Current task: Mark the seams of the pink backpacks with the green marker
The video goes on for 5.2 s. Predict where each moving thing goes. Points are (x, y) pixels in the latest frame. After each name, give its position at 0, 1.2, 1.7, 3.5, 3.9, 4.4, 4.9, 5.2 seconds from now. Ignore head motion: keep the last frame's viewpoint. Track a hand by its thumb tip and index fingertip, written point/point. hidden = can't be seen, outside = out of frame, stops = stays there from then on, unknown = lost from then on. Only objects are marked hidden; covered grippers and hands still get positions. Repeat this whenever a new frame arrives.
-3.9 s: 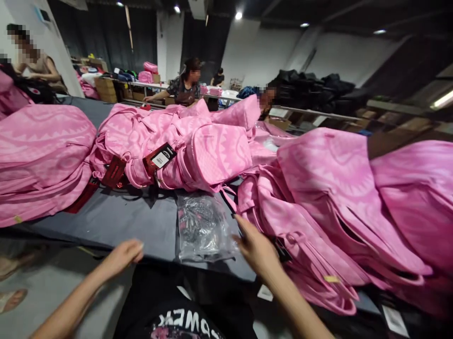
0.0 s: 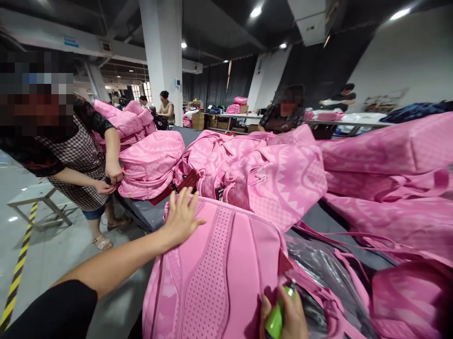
pink backpack: (216, 273) (227, 248) (224, 245) (196, 329) outside (209, 318) (212, 309) (210, 297)
green marker: (279, 313) (314, 337) (300, 320) hidden (225, 321) (241, 315) (237, 296) (241, 300)
left hand: (213, 224)/(207, 202) (254, 299)/(243, 283) (259, 298)/(245, 287) (243, 301)/(242, 281) (215, 263)/(230, 235) (219, 274)/(248, 246) (224, 266)/(245, 242) (230, 269)/(248, 242)
right hand: (260, 296)/(278, 283) (292, 303)/(285, 312) (273, 294)/(270, 300) unknown

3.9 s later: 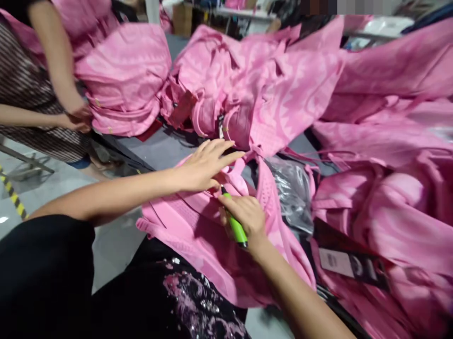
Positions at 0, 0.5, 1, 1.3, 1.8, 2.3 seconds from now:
pink backpack: (223, 235) (219, 228) (218, 223) (216, 217) (216, 216) (213, 210)
green marker: (234, 220) (243, 216) (239, 205) (241, 208) (245, 202) (242, 205)
left hand: (222, 185)/(238, 160) (220, 194)/(252, 169) (225, 189)/(246, 167) (230, 190)/(249, 168) (230, 190)/(249, 169) (215, 180)/(239, 163)
right hand: (224, 213)/(218, 205) (233, 209)/(232, 199) (229, 202)/(222, 197) (232, 204)/(226, 198) (235, 202)/(230, 195) (235, 203)/(231, 197)

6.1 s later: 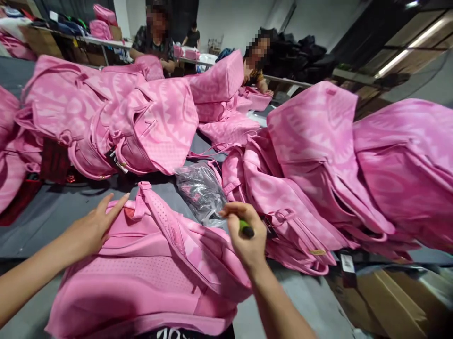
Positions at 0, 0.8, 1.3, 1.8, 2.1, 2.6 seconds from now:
pink backpack: (149, 273) (137, 256) (119, 262) (142, 284) (135, 298) (135, 298)
green marker: (242, 226) hidden hidden hidden hidden (179, 304)
small black label card: hidden hidden hidden hidden (192, 247) (146, 291)
left hand: (105, 227)/(124, 198) (121, 234)/(128, 194) outside (88, 219)/(93, 196) (152, 250)/(161, 259) (126, 305)/(130, 309)

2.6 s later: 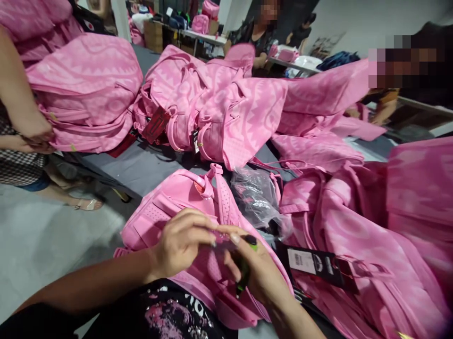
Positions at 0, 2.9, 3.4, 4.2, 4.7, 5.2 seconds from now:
pink backpack: (198, 240) (300, 17) (253, 79) stops
pink backpack: (241, 121) (241, 121) (257, 122) (205, 200) (180, 188) (232, 228)
green marker: (244, 264) hidden hidden (263, 230) (220, 221) (344, 338)
left hand: (210, 237)/(214, 241) (291, 39)/(305, 29) (229, 117)/(223, 99) (166, 153)/(165, 150) unknown

